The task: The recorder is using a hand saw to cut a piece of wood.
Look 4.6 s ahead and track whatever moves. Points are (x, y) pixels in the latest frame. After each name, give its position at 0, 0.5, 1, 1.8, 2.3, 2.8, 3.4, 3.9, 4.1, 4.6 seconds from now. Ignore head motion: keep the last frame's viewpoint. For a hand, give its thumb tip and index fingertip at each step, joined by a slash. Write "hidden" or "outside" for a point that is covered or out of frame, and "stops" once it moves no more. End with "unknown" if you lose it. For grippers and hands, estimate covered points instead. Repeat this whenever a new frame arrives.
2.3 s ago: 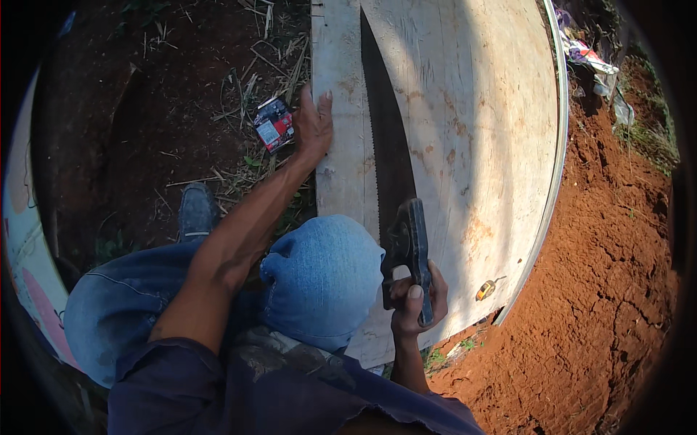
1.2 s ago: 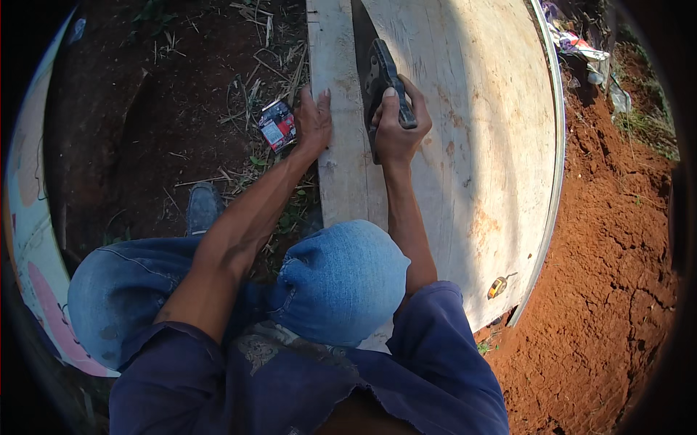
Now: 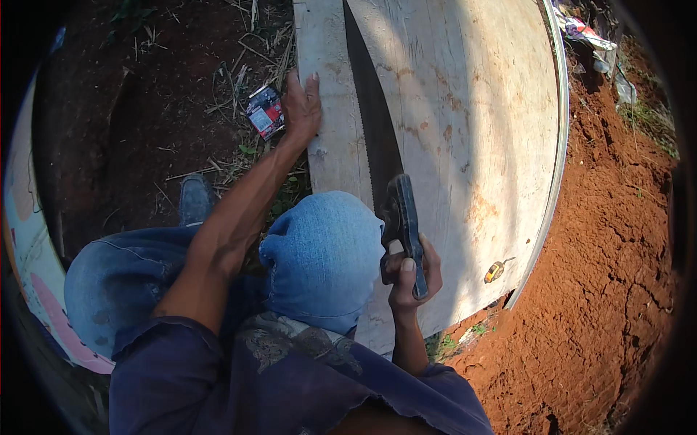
hand saw with black handle: (384, 163) (385, 175) (387, 182) (373, 80) (376, 59) stops
left hand: (318, 74)/(305, 71) (313, 72)/(301, 69) (313, 73)/(301, 69) (318, 76)/(307, 74) (322, 79)/(310, 75) (323, 82)/(309, 81) (319, 78)/(304, 82) (155, 275)/(142, 249) (150, 408)/(124, 382) (76, 366)/(61, 329)
right hand: (407, 235)/(416, 211) (406, 243)/(413, 218) (407, 251)/(416, 225) (388, 125)/(398, 109) (380, 113)/(408, 91) (424, 210)/(444, 205) (418, 204)/(445, 201) (413, 195)/(437, 190) (406, 198)/(431, 186) (399, 213)/(424, 184)

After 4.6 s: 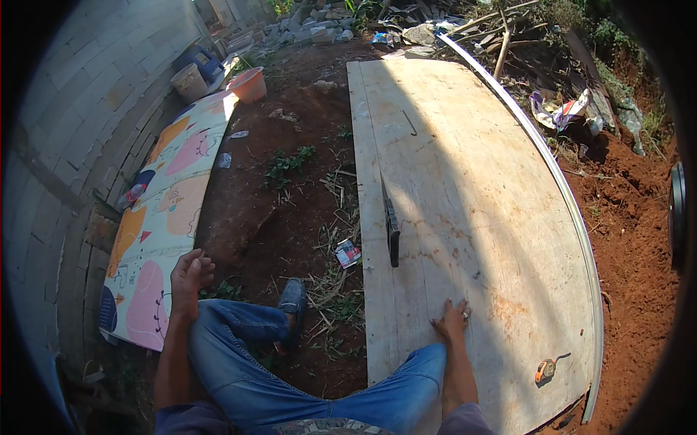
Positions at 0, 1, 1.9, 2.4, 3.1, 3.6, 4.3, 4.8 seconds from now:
hand saw with black handle: (390, 217) (390, 217) (393, 219) (400, 225) (400, 291) (403, 291) (403, 233) (400, 242)
left hand: (197, 260)/(201, 251) (312, 202)/(321, 198) (288, 248)/(300, 239) (255, 237)/(279, 222) (213, 244)/(228, 229) (215, 247)/(223, 231) (219, 244)/(234, 233) (211, 245)/(229, 234)
right hand: (432, 323)/(451, 299) (389, 267)/(414, 245) (401, 240)/(407, 232) (404, 248)/(412, 240) (413, 322)/(420, 312) (415, 321)/(423, 312) (410, 261)/(416, 255) (409, 274)/(415, 266)

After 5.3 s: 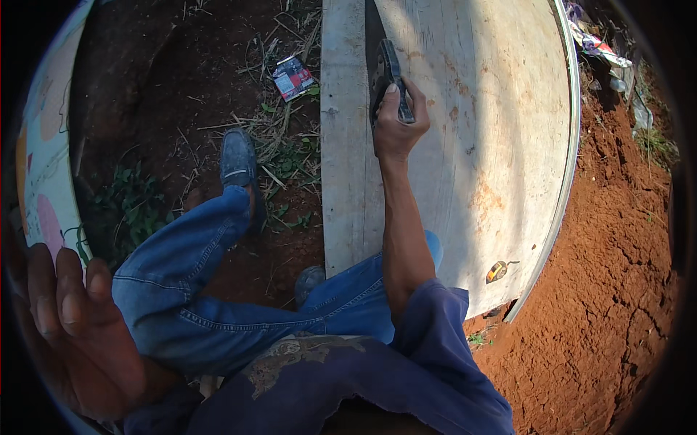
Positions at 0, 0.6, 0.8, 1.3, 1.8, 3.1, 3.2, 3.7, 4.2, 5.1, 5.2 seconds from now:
hand saw with black handle: (381, 61) (371, 75) (379, 167) (372, 161) (368, 151) (373, 158) (369, 154) (377, 153) (364, 62) stops
right hand: (397, 99)/(406, 89) (385, 117)/(394, 106) (393, 229)/(405, 210) (387, 224)/(398, 208) (391, 210)/(403, 193) (389, 239)/(400, 222) (388, 235)/(399, 219) (394, 236)/(406, 218) (384, 170)/(409, 152) (417, 192)/(420, 184) (420, 193)/(424, 185)

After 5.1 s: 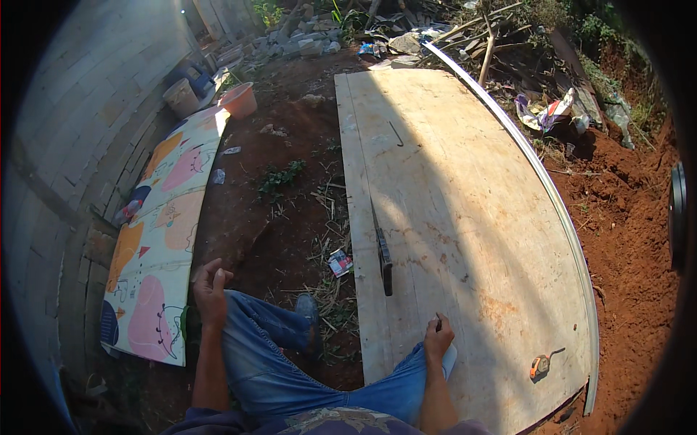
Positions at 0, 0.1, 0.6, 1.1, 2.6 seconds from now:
left hand: (218, 270)/(218, 260) (223, 282)/(224, 271) (261, 289)/(263, 289) (372, 337)/(348, 332) (376, 299)/(370, 304)
right hand: (434, 321)/(437, 316) (435, 320)/(439, 315) (434, 320)/(437, 314) (433, 323)/(436, 316) (384, 252)/(394, 245)

